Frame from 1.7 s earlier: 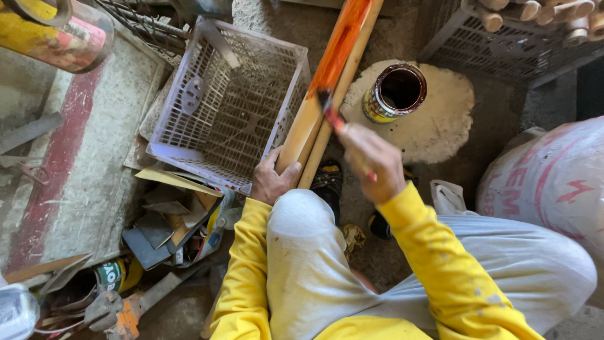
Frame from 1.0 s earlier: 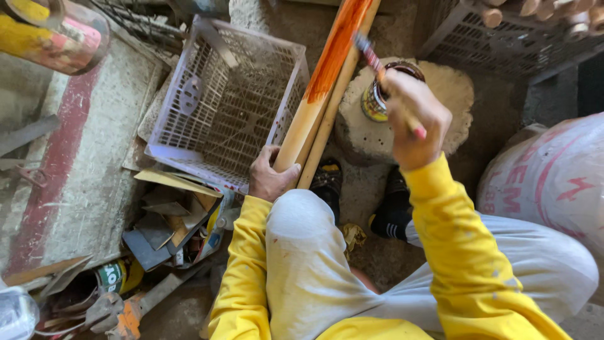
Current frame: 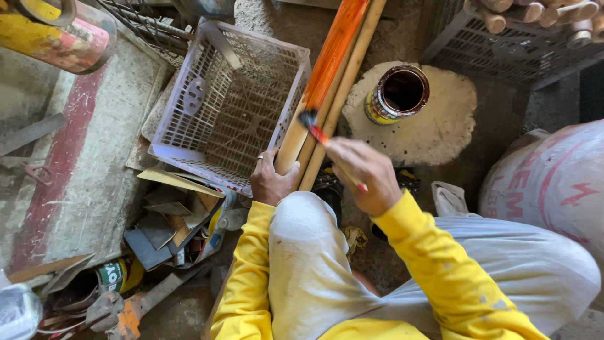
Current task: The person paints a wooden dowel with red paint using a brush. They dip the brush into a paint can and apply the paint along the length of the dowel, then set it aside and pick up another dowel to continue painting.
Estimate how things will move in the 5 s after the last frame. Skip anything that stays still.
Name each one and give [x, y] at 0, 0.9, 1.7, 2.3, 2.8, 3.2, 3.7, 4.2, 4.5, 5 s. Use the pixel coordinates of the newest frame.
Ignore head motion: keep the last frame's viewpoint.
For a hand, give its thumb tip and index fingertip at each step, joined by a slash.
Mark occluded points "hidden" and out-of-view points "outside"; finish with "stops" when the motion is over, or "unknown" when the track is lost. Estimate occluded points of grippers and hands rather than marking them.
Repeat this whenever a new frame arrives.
partly red-painted wooden dowel: [304, 117] [311, 117] [309, 119] [312, 121] stops
paintbrush with red-tipped wooden handle: [330, 147] [375, 80] [337, 158] [422, 48] [373, 109] [385, 88] [402, 61] [335, 147] [419, 50] [388, 87]
right hand: [344, 156]/[333, 136] [378, 103]/[372, 81] [344, 171]/[333, 150] [434, 65]/[426, 45] [407, 100]/[390, 114] [393, 108]/[378, 79] [450, 45]/[418, 58] [344, 159]/[332, 141] [434, 56]/[421, 57] [400, 96]/[386, 84]

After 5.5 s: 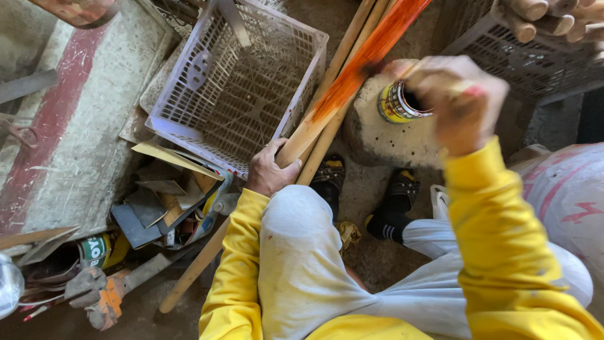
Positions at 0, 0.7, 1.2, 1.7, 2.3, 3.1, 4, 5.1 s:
paintbrush with red-tipped wooden handle: [415, 77] [387, 103] [406, 85] [449, 49] [338, 160] [376, 125] [405, 97] [433, 92]
left hand: [298, 162]/[286, 139] [292, 160]/[282, 137] [296, 161]/[282, 140] [296, 160]/[285, 135] [296, 159]/[281, 139] [305, 148]/[292, 125] [300, 149]/[288, 126] [301, 160]/[294, 142]
right hand: [448, 76]/[421, 77] [450, 111]/[391, 100] [415, 106]/[407, 77] [524, 67]/[458, 52] [345, 175]/[340, 157] [381, 141]/[376, 122] [408, 111]/[397, 95] [500, 108]/[435, 91]

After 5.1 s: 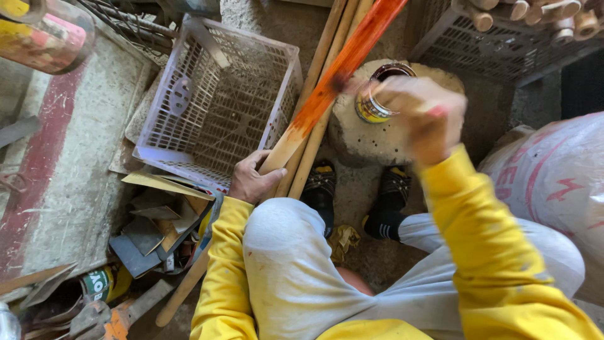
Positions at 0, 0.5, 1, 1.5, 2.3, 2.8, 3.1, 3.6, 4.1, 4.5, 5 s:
partly red-painted wooden dowel: [303, 123] [284, 120] [270, 126] [274, 131] [281, 140] [273, 145] [271, 148] [288, 151] [250, 189] [241, 195] [242, 192]
paintbrush with red-tipped wooden handle: [383, 95] [464, 84] [393, 85] [445, 91] [442, 93] [408, 134] [432, 123] [450, 106] [347, 137] [327, 125] [301, 172]
left hand: [282, 171]/[274, 154] [277, 168]/[262, 146] [264, 185]/[252, 175] [269, 204]/[258, 182] [269, 220]/[267, 206] [274, 212]/[265, 198] [273, 208]/[263, 191] [278, 216]/[260, 196] [239, 214]/[229, 210] [229, 216]/[221, 213] [230, 215]/[223, 212]
right hand: [444, 105]/[389, 93] [466, 76]/[462, 73] [381, 88]/[383, 81] [454, 83]/[447, 81] [443, 95]/[437, 89] [413, 148]/[401, 131] [439, 128]/[432, 121] [480, 116]/[469, 107] [367, 133]/[355, 123] [339, 117]/[327, 111] [314, 170]/[306, 163]

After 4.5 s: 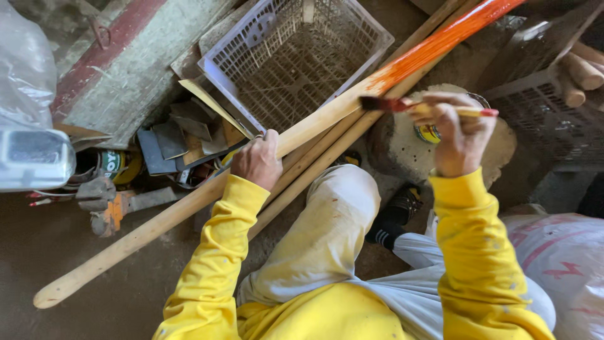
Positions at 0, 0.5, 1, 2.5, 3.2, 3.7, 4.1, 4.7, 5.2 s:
partly red-painted wooden dowel: [294, 137] [297, 135] [296, 137] [296, 139] [293, 138] [294, 136] [296, 141] [304, 136] [313, 132]
paintbrush with red-tipped wooden handle: [425, 109] [383, 137] [466, 68] [447, 82] [457, 64] [365, 120] [432, 76] [440, 82] [525, 116]
left hand: [273, 151]/[270, 144] [275, 150]/[273, 144] [280, 158]/[270, 147] [287, 158]/[271, 146] [277, 156]/[270, 145] [290, 156]/[273, 146] [286, 160]/[276, 147] [285, 153]/[281, 144] [298, 155]/[282, 143]
right hand: [443, 106]/[431, 97] [398, 141]/[390, 132] [491, 81]/[457, 69] [458, 75]/[444, 89] [477, 60]/[457, 60] [401, 125]/[376, 145] [437, 84]/[431, 77] [477, 94]/[438, 90] [537, 111]/[531, 108]

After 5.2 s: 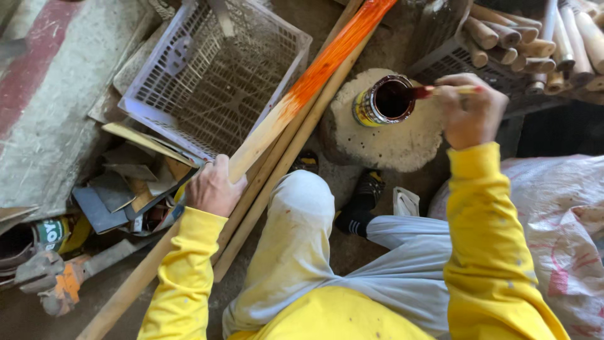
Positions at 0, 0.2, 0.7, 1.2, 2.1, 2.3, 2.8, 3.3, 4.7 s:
paintbrush with red-tipped wooden handle: [438, 91] [406, 96] [435, 101] [447, 112] [387, 121] [325, 128] [302, 132] [352, 67] [331, 89]
left hand: [245, 175]/[224, 168] [242, 179]/[225, 164] [238, 175]/[221, 165] [232, 172]/[219, 163] [239, 171]/[228, 164] [238, 171]/[229, 164] [233, 168]/[228, 165] [244, 177]/[228, 168] [253, 177]/[235, 161]
right hand: [446, 84]/[440, 82] [402, 96]/[402, 93] [439, 97]/[435, 94] [461, 107]/[452, 105] [412, 121]/[399, 113] [341, 123]/[329, 119] [309, 144]/[306, 138] [355, 65]/[345, 59] [370, 71]/[336, 84]

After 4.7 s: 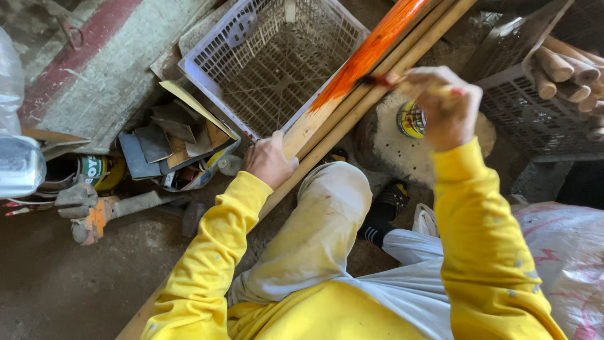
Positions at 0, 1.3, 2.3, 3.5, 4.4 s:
partly red-painted wooden dowel: [296, 138] [303, 131] [302, 139] [302, 135] [325, 91]
paintbrush with red-tipped wooden handle: [408, 86] [356, 146] [458, 57] [467, 36] [533, 185]
left hand: [296, 160]/[282, 142] [311, 165]/[299, 138] [295, 179]/[301, 170] [281, 168]/[299, 176] [337, 131]/[330, 118]
right hand: [454, 75]/[414, 82] [361, 153]/[357, 145] [462, 68]/[450, 56] [501, 42]/[446, 42] [544, 195]/[539, 193]

